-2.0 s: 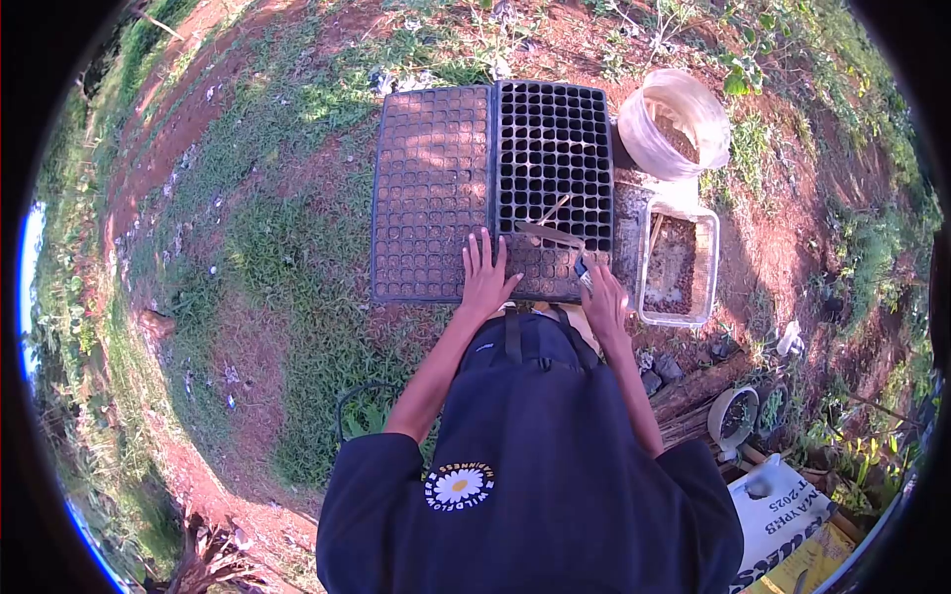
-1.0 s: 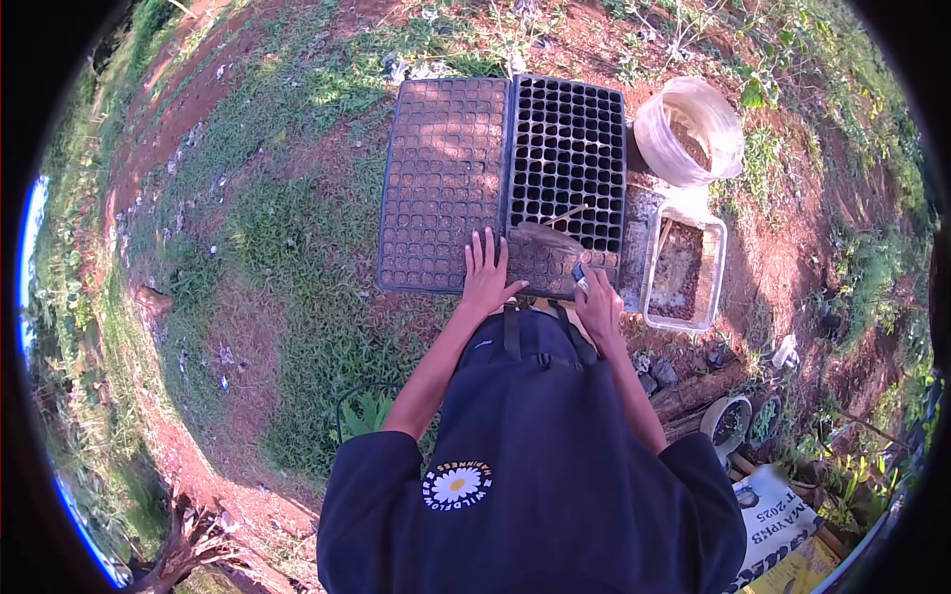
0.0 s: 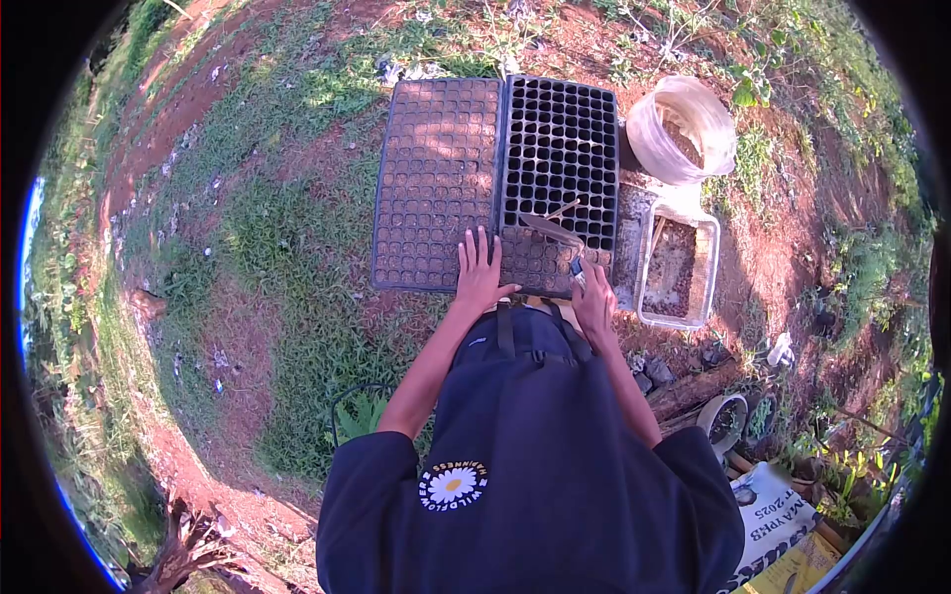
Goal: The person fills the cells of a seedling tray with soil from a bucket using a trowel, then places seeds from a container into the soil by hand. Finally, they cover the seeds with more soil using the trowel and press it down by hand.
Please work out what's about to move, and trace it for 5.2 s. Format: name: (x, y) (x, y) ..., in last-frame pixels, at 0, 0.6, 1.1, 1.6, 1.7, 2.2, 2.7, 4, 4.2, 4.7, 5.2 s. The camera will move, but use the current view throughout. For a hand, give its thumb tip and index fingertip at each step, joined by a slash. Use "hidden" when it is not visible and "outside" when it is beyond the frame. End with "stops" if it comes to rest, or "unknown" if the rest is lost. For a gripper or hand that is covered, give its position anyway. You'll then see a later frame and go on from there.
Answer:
metal hand trowel: (562, 235) (571, 229) (665, 236) (730, 244) (735, 243) (745, 187) (695, 148) (677, 160) (664, 150) (656, 150) (659, 134)
left hand: (517, 288)/(495, 237) (516, 286)/(495, 236) (553, 182)/(540, 156) (642, 105)/(631, 87) (646, 102)/(640, 81) (651, 141)/(636, 115) (651, 153)/(637, 136) (644, 157)/(630, 134) (647, 159)/(623, 131) (642, 163)/(617, 130) (626, 135)/(613, 139)
right hand: (576, 283)/(584, 259) (581, 282)/(593, 261) (659, 272)/(650, 282) (714, 272)/(710, 276) (719, 271)/(715, 277) (744, 217)/(741, 219) (701, 148)/(703, 148) (688, 169)/(691, 159) (674, 162)/(678, 151) (670, 161)/(672, 152) (683, 153)/(683, 146)

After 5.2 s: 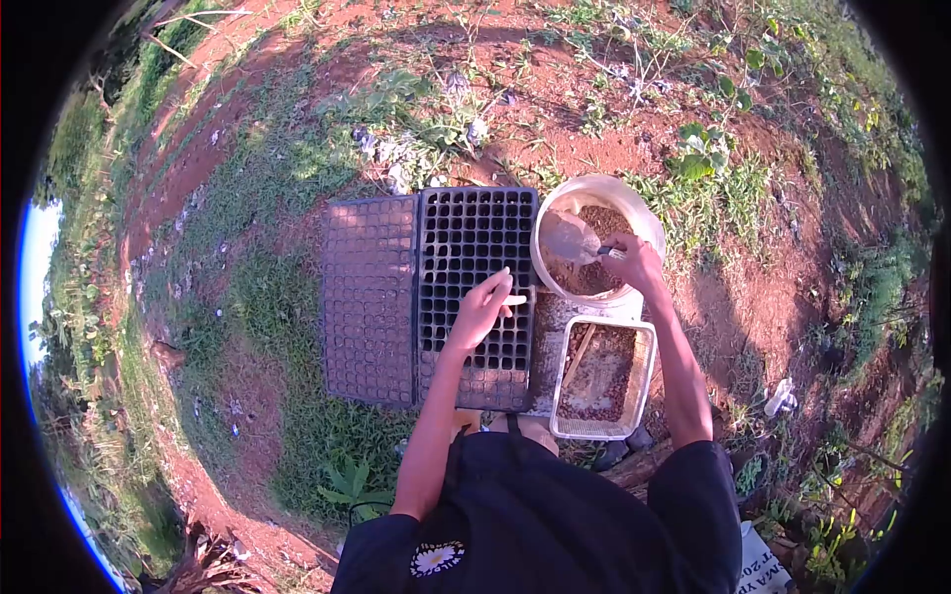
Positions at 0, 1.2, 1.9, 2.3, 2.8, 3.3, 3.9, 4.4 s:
metal hand trowel: (576, 242) (466, 394) (468, 388) (469, 387) (468, 390) (508, 379) (480, 370) (457, 392)
left hand: (506, 278)/(509, 268) (416, 374)/(424, 361) (439, 373)/(442, 363) (438, 373)/(439, 361) (438, 377)/(440, 366) (416, 366)/(422, 357) (421, 393)/(424, 378) (428, 416)/(435, 399)
right hand: (604, 262)/(609, 250) (495, 412)/(506, 395) (490, 407)/(500, 392) (492, 400)/(499, 389) (491, 408)/(500, 394) (544, 415)/(555, 395) (518, 400)/(526, 386) (481, 408)/(489, 393)

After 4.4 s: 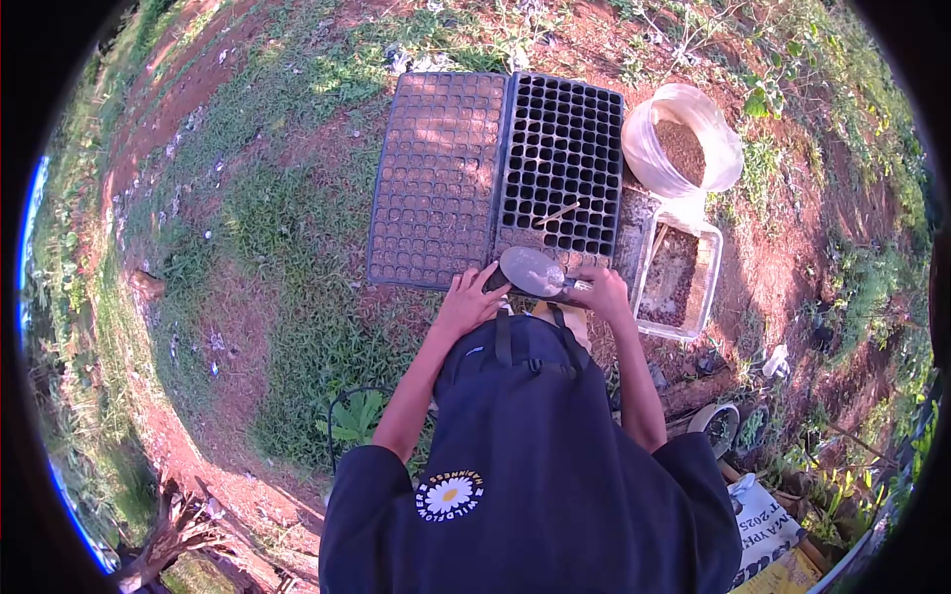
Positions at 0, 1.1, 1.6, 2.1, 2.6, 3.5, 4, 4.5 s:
metal hand trowel: (539, 275) (542, 263) (546, 259) (663, 162) (696, 162) (658, 148) hidden hidden
thin wooden stick: (557, 214) (557, 214) (557, 214) (557, 214) (557, 214) (543, 228) (531, 235) (531, 234)
left hand: (497, 306)/(508, 286) (502, 307)/(511, 288) (503, 306)/(510, 289) (502, 304)/(511, 288) (501, 286)/(510, 267) (506, 259)/(514, 233) stops
right hand: (568, 292)/(575, 277) (570, 278)/(576, 264) (574, 277)/(583, 265) (676, 212)/(685, 196) (697, 177)/(697, 167) (550, 226)/(552, 224) (537, 242)/(535, 236) (536, 241)/(537, 235)

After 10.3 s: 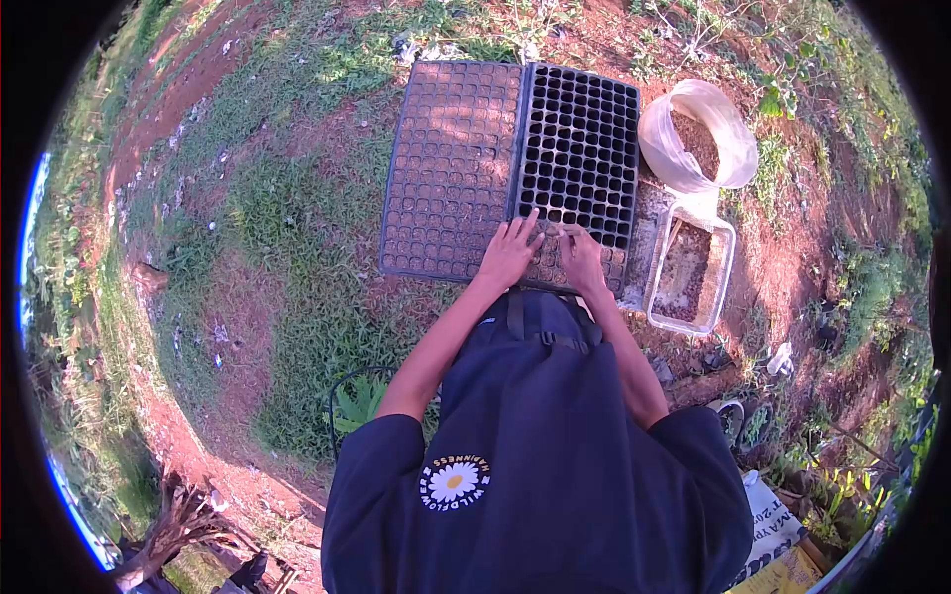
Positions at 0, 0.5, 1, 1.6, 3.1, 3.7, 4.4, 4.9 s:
thin wooden stick: (559, 229) (568, 232) (592, 238) stops
pinch of seeds: hidden hidden hidden hidden (611, 255) (598, 263) (651, 291) (647, 284)
left hand: (526, 253)/(541, 234) (523, 258)/(540, 235) (535, 261)/(535, 254) (541, 251)/(538, 247) (609, 262)/(608, 246) (597, 259)/(591, 262) (647, 287)/(645, 283) (646, 284)/(644, 282)
right hand: (562, 234)/(561, 230) (575, 237)/(575, 230) (576, 275)/(592, 245) (681, 298)/(685, 289) (612, 255)/(610, 254) (605, 268)/(604, 262) (653, 292)/(650, 293) (688, 288)/(686, 284)

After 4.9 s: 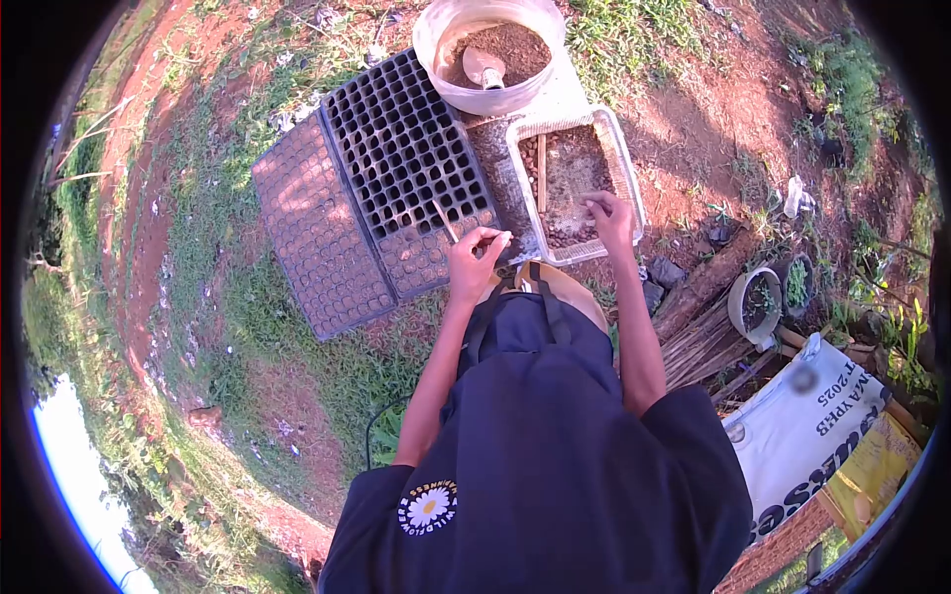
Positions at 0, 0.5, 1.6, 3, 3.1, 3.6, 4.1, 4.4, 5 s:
pinch of seeds: (507, 236) (505, 238) (556, 204) (552, 205) (554, 207) (551, 208) (542, 209) (539, 211) (530, 212)
left hand: (503, 238)/(504, 236) (502, 239)/(501, 236) (555, 213)/(549, 203) (551, 211)/(552, 203) (553, 212)/(553, 204) (550, 214)/(552, 203) (540, 213)/(541, 203) (538, 213)/(538, 205) (524, 220)/(521, 207)
right hand: (585, 201)/(582, 198) (552, 181)/(554, 172) (565, 207)/(562, 204) (629, 183)/(630, 176) (627, 189)/(629, 183) (611, 219)/(609, 220) (609, 223)/(606, 219) (606, 225)/(600, 211) (539, 207)/(537, 209)

